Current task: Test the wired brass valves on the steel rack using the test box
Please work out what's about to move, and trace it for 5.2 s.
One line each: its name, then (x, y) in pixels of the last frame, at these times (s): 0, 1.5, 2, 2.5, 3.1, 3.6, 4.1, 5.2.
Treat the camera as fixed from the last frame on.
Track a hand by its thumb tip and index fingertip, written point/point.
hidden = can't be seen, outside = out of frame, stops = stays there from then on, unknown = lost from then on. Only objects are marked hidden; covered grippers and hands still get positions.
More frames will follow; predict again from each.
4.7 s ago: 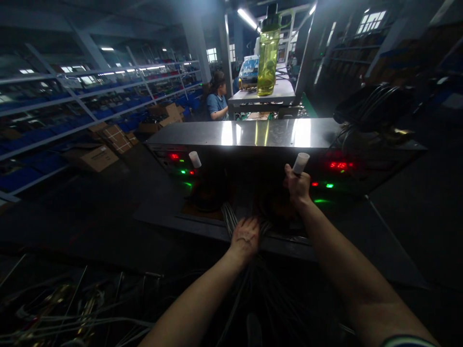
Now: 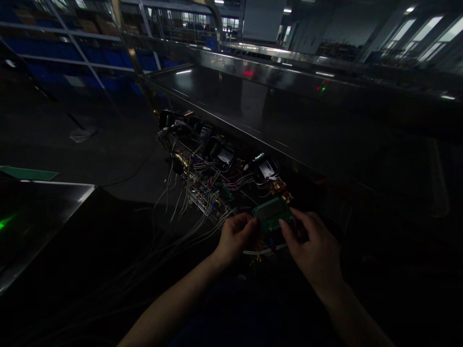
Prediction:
green circuit board with display: (273, 214) (272, 217) (272, 217) (272, 216) (272, 216) (271, 216) (271, 216) (261, 250)
left hand: (261, 217)/(257, 227) (261, 225)/(257, 233) (260, 224)/(257, 233) (261, 224)/(257, 231) (261, 224)/(257, 233) (261, 224)/(257, 232) (261, 224)/(257, 233) (224, 207)/(226, 210)
right hand: (282, 220)/(287, 210) (285, 227)/(287, 216) (281, 227)/(286, 215) (284, 226)/(287, 215) (284, 225)/(286, 215) (283, 226)/(287, 215) (281, 227)/(286, 215) (241, 189)/(234, 185)

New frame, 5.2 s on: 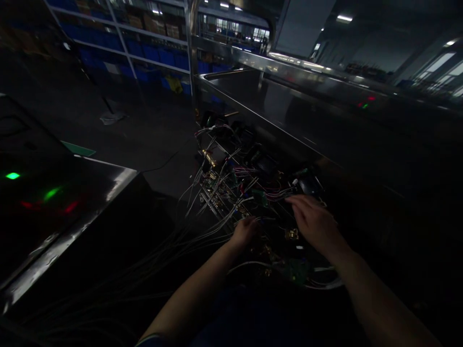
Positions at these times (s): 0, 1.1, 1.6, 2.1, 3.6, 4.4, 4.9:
green circuit board with display: (262, 200) (285, 195) (284, 192) (283, 192) (279, 192) stops
left hand: (259, 217)/(259, 219) (275, 187)/(271, 191) (274, 182)/(270, 187) stops
right hand: (295, 205)/(285, 199) (295, 198)/(297, 190) (292, 194)/(296, 187) (293, 194)/(296, 187) (290, 195)/(294, 188) stops

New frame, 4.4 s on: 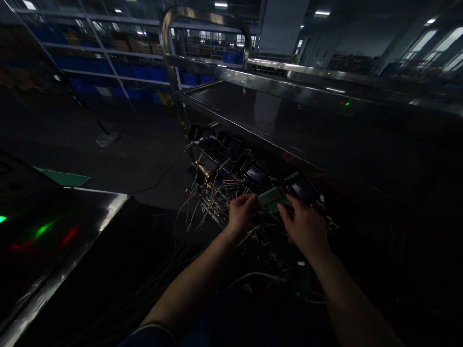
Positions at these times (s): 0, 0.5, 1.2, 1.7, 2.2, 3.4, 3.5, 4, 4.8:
green circuit board with display: (272, 200) (272, 200) (261, 215) (266, 217) stops
green circuit board with display: hidden hidden (223, 191) (222, 179) (236, 178) stops
left hand: (259, 194)/(258, 198) (259, 194)/(257, 198) (226, 202)/(226, 205) (210, 183)/(214, 184) (220, 174)/(224, 177) stops
right hand: (280, 203)/(284, 195) (278, 204)/(284, 194) (262, 200)/(263, 200) (225, 179)/(224, 167) (237, 174)/(242, 169) stops

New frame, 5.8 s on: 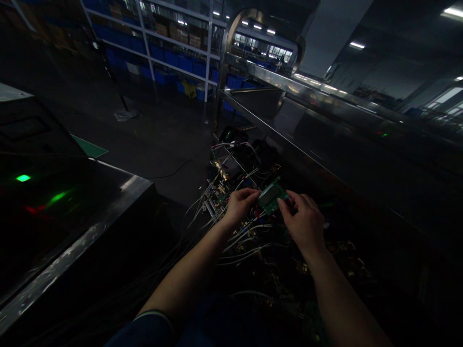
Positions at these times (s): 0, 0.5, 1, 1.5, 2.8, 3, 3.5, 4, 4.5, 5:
green circuit board with display: (272, 197) (267, 202) (243, 202) stops
green circuit board with display: hidden hidden hidden (240, 149) (256, 156) stops
left hand: (263, 193)/(262, 195) (256, 201)/(256, 203) (222, 190)/(223, 189) (221, 164)/(224, 166) (245, 152)/(246, 155) stops
right hand: (280, 198)/(285, 191) (280, 198)/(277, 194) (256, 187)/(258, 194) (248, 144)/(247, 146) (261, 155)/(266, 151) stops

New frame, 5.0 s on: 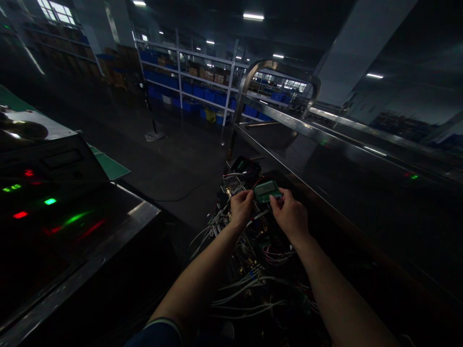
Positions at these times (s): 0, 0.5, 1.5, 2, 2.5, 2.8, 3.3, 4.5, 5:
green circuit board with display: (267, 191) (266, 191) (241, 203) stops
green circuit board with display: hidden hidden (220, 181) (220, 171) (228, 170) stops
left hand: (254, 190)/(256, 193) (255, 190)/(256, 193) (219, 217)/(220, 220) (213, 178)/(217, 182) (220, 172)/(221, 178) (221, 172)/(222, 177) (220, 173)/(222, 178) (219, 175)/(221, 179) (218, 176)/(220, 179)
right hand: (272, 195)/(278, 188) (272, 196)/(277, 188) (224, 171)/(223, 169) (238, 170)/(232, 170) (232, 170)/(235, 164) stops

